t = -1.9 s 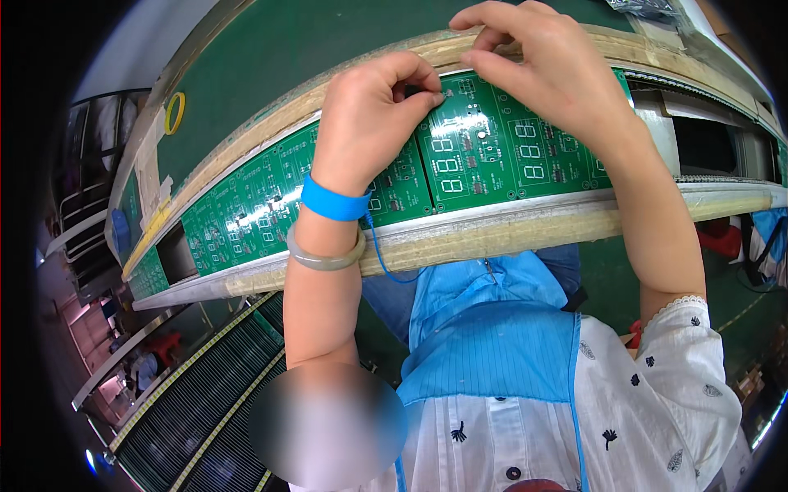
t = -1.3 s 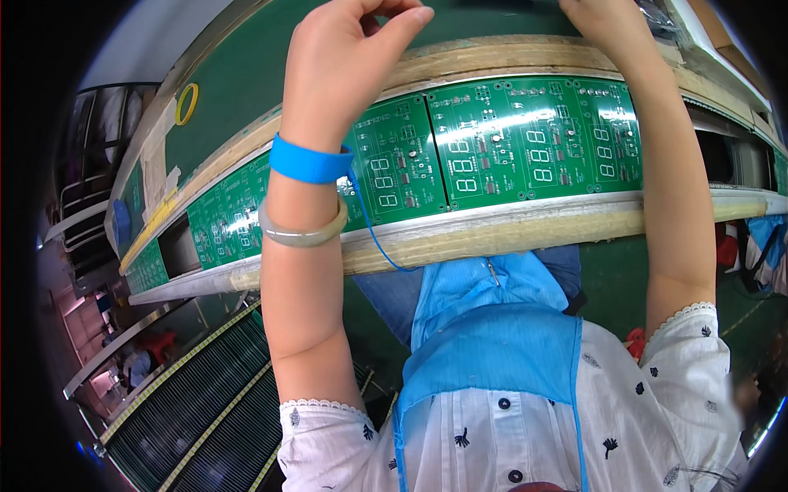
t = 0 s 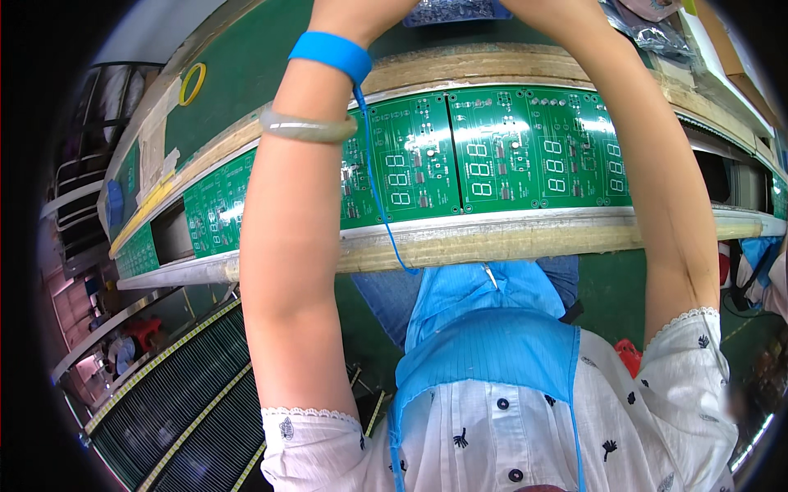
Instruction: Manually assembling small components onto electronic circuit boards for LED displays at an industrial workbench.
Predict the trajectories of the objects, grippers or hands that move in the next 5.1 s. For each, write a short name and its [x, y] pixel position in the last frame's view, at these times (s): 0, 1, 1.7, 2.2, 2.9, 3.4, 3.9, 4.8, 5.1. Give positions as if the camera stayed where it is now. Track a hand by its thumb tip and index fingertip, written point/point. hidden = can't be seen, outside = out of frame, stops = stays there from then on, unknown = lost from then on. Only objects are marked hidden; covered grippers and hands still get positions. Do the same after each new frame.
tiny clear LED: hidden [414, 52] [428, 63] [429, 66] [432, 71] [453, 97] [459, 100] stops
tiny clear LED: hidden [471, 60] [465, 85] [464, 97] [464, 99] hidden hidden hidden hidden
left hand: outside [409, 54]/[420, 38] [418, 67]/[417, 61] [419, 68]/[417, 65] [423, 73]/[421, 70] [442, 96]/[448, 87] [449, 96]/[449, 94] [446, 97]/[445, 97] [454, 101]/[455, 97]
right hand: outside [482, 60]/[469, 54] [478, 86]/[464, 73] [484, 99]/[466, 86] [483, 100]/[466, 86] [484, 88]/[466, 62] [479, 88]/[468, 66] stops

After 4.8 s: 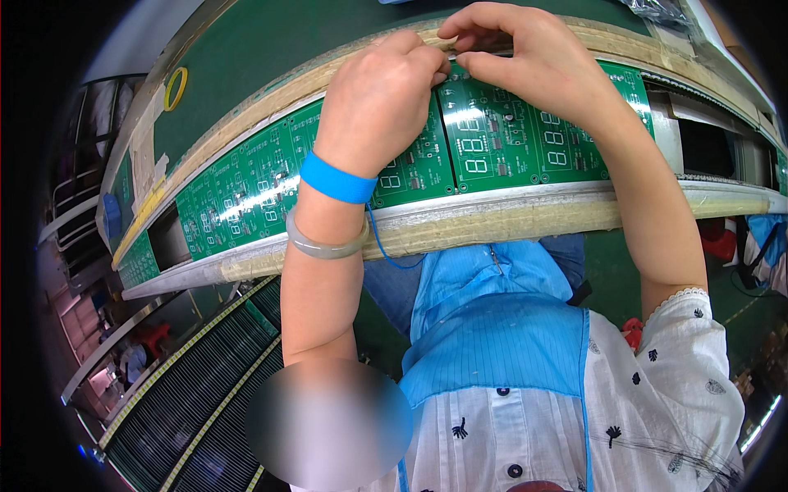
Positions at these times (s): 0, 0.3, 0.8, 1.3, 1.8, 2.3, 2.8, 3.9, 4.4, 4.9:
tiny clear LED: hidden hidden hidden hidden hidden [352, 39] [353, 51] [361, 57] [365, 53] [365, 65]
tiny clear LED: hidden hidden hidden hidden hidden [405, 36] [397, 54] [392, 82] [391, 88] [383, 92]
left hand: [435, 71]/[434, 71] [444, 75]/[445, 71] outside outside outside [345, 41]/[358, 33] [341, 56]/[351, 38] [350, 63]/[353, 62] [355, 58]/[355, 60] [355, 68]/[350, 75]
right hand: [465, 57]/[455, 38] [466, 55]/[455, 36] outside outside outside [408, 30]/[400, 20] [400, 53]/[386, 27] [399, 73]/[381, 40] [397, 79]/[373, 51] [389, 79]/[368, 42]

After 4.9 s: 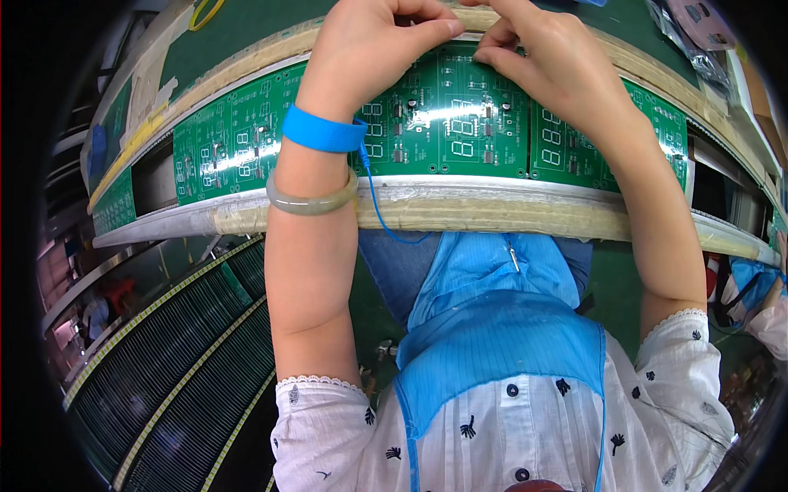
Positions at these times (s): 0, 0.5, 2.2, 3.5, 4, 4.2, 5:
green circuit board panel: [401, 121] [401, 121] [401, 121] [446, 106] [491, 110] stops
tiny clear LED: [463, 26] [476, 50] [471, 57] hidden hidden hidden hidden
left hand: [453, 24]/[440, 30] [462, 46]/[452, 45] [462, 53]/[452, 46] [403, 156]/[369, 126] [493, 35]/[476, 19] outside outside
right hand: [488, 47]/[477, 5] [507, 32]/outside [530, 23]/outside outside outside outside outside

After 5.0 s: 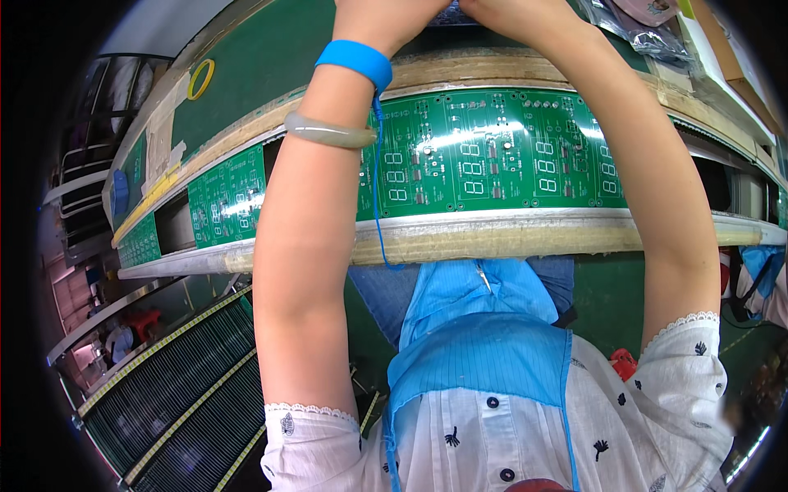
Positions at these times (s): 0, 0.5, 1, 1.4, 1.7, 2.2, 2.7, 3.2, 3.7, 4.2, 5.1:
tiny clear LED: hidden hidden [441, 36] [439, 56] [436, 62] [433, 63] [439, 66] [439, 61] [450, 88] [456, 99] [459, 102]
tiny clear LED: hidden hidden [459, 30] [464, 45] [465, 59] [464, 98] [464, 101] [465, 101] hidden hidden hidden
left hand: outside outside [431, 37]/[439, 26] [425, 59]/[428, 50] [426, 67]/[428, 57] [424, 68]/[427, 59] [427, 70]/[433, 64] [429, 66]/[431, 63] [442, 90]/[436, 80] [446, 99]/[444, 89] [451, 102]/[445, 95]
right hand: outside/[474, 0] [465, 1]/[461, 2] [467, 27]/[457, 22] [474, 44]/[464, 39] [473, 59]/[467, 55] [479, 96]/[472, 84] [479, 100]/[475, 89] [480, 101]/[475, 88] [485, 84]/[481, 69] stops

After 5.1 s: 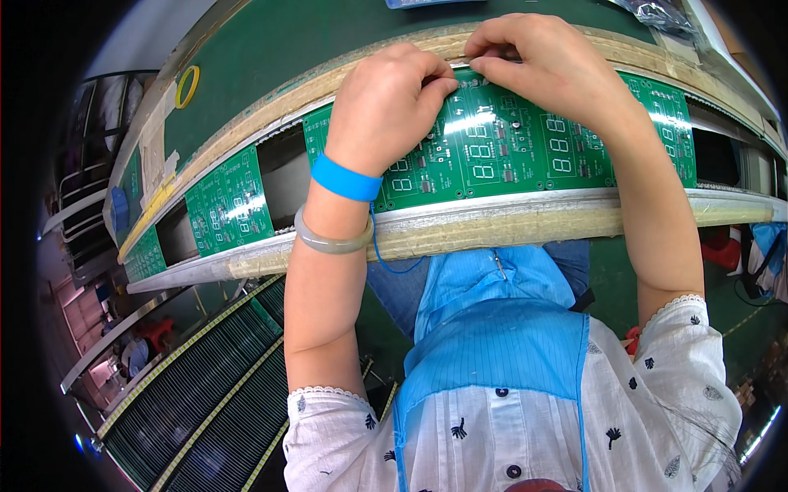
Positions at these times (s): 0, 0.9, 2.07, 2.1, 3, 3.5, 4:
green circuit board panel: [227, 203] [231, 200] [242, 197] stops
tiny clear LED: hidden hidden hidden hidden hidden outside [384, 50]
tiny clear LED: hidden hidden hidden hidden hidden [443, 25] [430, 45]
left hand: [450, 83]/[442, 76] [296, 186]/[255, 187] outside outside outside outside [375, 56]/[378, 39]
right hand: [482, 62]/[477, 46] [482, 35]/[483, 24] outside outside outside [453, 18]/[441, 14] [440, 43]/[429, 33]

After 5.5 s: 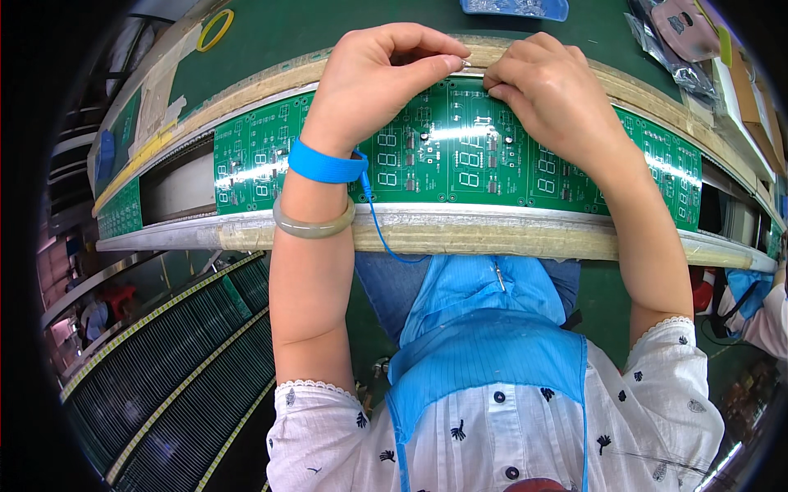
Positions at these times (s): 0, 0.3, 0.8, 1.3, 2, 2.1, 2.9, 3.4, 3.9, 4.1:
tiny clear LED: [467, 63] [461, 56] [469, 67] [478, 87] hidden hidden hidden hidden hidden hidden
left hand: [451, 62]/[458, 52] [455, 59]/[455, 51] [459, 67]/[454, 57] [471, 85]/[467, 79] [476, 84]/[469, 81] [476, 60]/[471, 53] outside outside [431, 26]/[440, 18] [424, 37]/[434, 25]
right hand: [500, 89]/[497, 82] [499, 88]/[494, 82] [496, 91]/[493, 84] [510, 74]/[507, 66] [521, 64]/[519, 55] [536, 36]/[532, 29] outside outside [484, 40]/[473, 28] [484, 45]/[472, 32]

